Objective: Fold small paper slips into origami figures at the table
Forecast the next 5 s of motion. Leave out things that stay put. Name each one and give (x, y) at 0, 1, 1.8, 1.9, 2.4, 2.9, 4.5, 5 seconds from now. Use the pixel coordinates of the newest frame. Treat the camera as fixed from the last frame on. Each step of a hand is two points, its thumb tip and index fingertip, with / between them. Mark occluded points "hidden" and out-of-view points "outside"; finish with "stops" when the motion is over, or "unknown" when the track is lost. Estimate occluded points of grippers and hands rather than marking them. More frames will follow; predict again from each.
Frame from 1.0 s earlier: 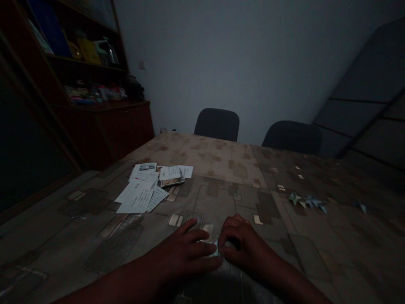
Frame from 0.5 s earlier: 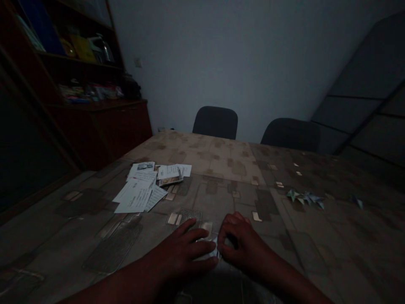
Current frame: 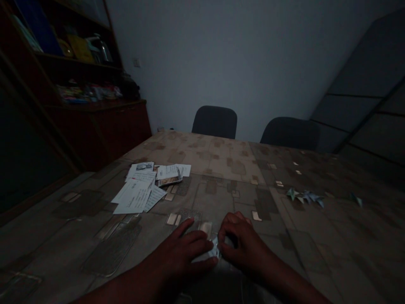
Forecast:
small folded printed paper slip: (214, 249) (216, 250) (213, 248) (213, 247) (215, 248) (220, 249) (217, 260) (217, 263)
left hand: (207, 264)/(220, 264) (212, 262)/(216, 255) (206, 261)/(216, 258) (205, 260)/(214, 258) (200, 254)/(210, 260) (216, 249)/(212, 260) (221, 275)/(203, 278) unknown
right hand: (224, 245)/(221, 246) (225, 243)/(222, 244) (224, 241)/(219, 238) (223, 245)/(218, 236) (222, 247)/(222, 241) (226, 249)/(226, 243) (223, 264)/(229, 268) (221, 268)/(225, 270)

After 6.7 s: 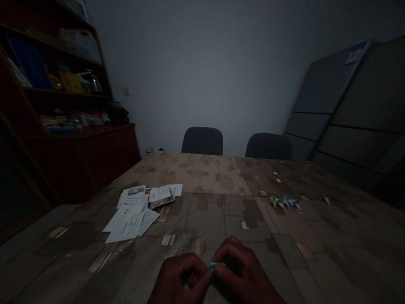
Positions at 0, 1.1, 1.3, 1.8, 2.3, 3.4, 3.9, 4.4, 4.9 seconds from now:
small folded printed paper slip: (213, 269) (210, 274) (212, 269) (214, 280) stops
left hand: (208, 273)/(205, 290) (200, 273)/(202, 288) (199, 271)/(202, 283) (201, 288)/(206, 291) stops
right hand: (215, 268)/(216, 272) (215, 266)/(218, 271) (215, 271)/(217, 265) (219, 275)/(223, 284) (217, 286)/(223, 293) (224, 281)/(221, 283) (219, 281)/(221, 282) (221, 278)/(223, 283) (223, 282)/(222, 282)

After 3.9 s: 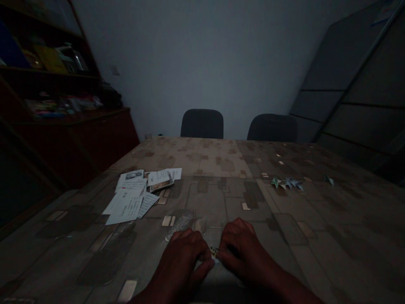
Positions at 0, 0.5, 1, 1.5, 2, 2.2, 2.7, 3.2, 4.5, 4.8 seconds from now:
left hand: (205, 261)/(207, 266) (206, 261)/(207, 266) (205, 262)/(207, 264) (203, 265)/(213, 266) (200, 273)/(215, 270) (202, 273)/(217, 266) (202, 273)/(216, 263) (200, 275)/(216, 266) (207, 277)/(216, 267) (208, 267)/(217, 266)
right hand: (219, 256)/(221, 257) (221, 253)/(223, 258) (223, 257)/(222, 257) (223, 256)/(221, 258) (226, 256)/(222, 257) (225, 257)/(221, 258) (224, 257)/(221, 258) (226, 257)/(221, 257) (227, 258)/(220, 245) (227, 252)/(222, 244)

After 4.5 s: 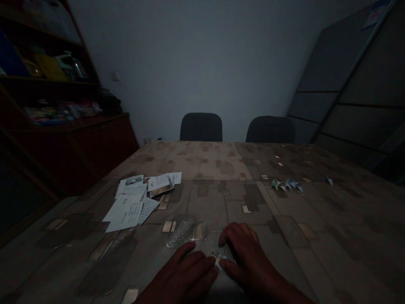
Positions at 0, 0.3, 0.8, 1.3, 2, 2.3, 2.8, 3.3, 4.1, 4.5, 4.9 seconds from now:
small folded printed paper slip: (218, 260) (219, 261) (216, 260) (221, 261) (212, 244) (211, 243) (209, 240) (211, 249) (207, 254) (210, 250) (213, 253)
left hand: (210, 284)/(218, 273) (211, 274)/(219, 272) (207, 273)/(215, 267) (221, 267)/(219, 269) (218, 252)/(210, 263) (217, 249)/(206, 262) (215, 247)/(204, 261) (207, 254)/(210, 255) (206, 244)/(203, 250) (202, 245)/(208, 243) (214, 264)/(219, 262)
right hand: (229, 263)/(222, 250) (229, 257)/(223, 249) (227, 263)/(223, 259) (229, 255)/(223, 257) (222, 246)/(225, 252) (219, 242)/(223, 250) (215, 246)/(217, 248) (216, 253)/(219, 258) (217, 253)/(216, 258) (215, 249)/(221, 258) (216, 255)/(222, 256)

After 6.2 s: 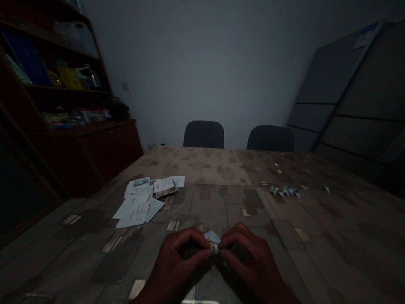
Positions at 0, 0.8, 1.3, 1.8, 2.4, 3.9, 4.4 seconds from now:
small folded printed paper slip: (213, 241) (210, 249) (213, 250) (212, 249) (212, 248) (214, 255) (214, 252)
left hand: (210, 253)/(207, 254) (212, 248)/(204, 237) (215, 253)/(207, 245) (212, 262)/(211, 246) (215, 255)/(210, 246) (214, 255)/(209, 255) (218, 260)/(210, 248)
right hand: (223, 249)/(221, 256) (218, 253)/(217, 261) (223, 255)/(223, 259) (225, 254)/(222, 256) (226, 253)/(223, 257) (219, 259)/(222, 262) (224, 260)/(227, 259)

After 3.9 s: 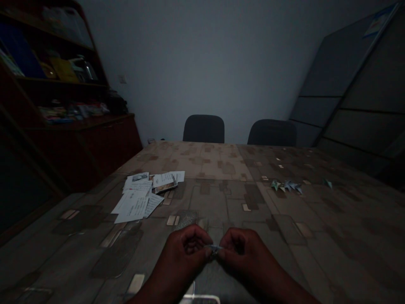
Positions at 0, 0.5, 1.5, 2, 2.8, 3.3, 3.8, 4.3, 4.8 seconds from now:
small folded printed paper slip: (215, 250) (214, 247) (213, 246) (216, 248) (216, 251) (215, 244) (214, 242) (214, 244) (214, 232)
left hand: (214, 250)/(209, 250) (218, 255)/(211, 244) (211, 243)/(211, 240) (214, 249)/(214, 259) (213, 248)/(214, 259) (212, 246)/(213, 255) (208, 240)/(207, 254) (211, 245)/(213, 250) (205, 234)/(204, 247)
right hand: (219, 254)/(222, 257) (224, 254)/(227, 254) (218, 245)/(222, 254) (221, 249)/(223, 257) (221, 248)/(223, 257) (220, 245)/(220, 252) (225, 237)/(224, 246) (223, 241)/(222, 250) (227, 236)/(226, 244)

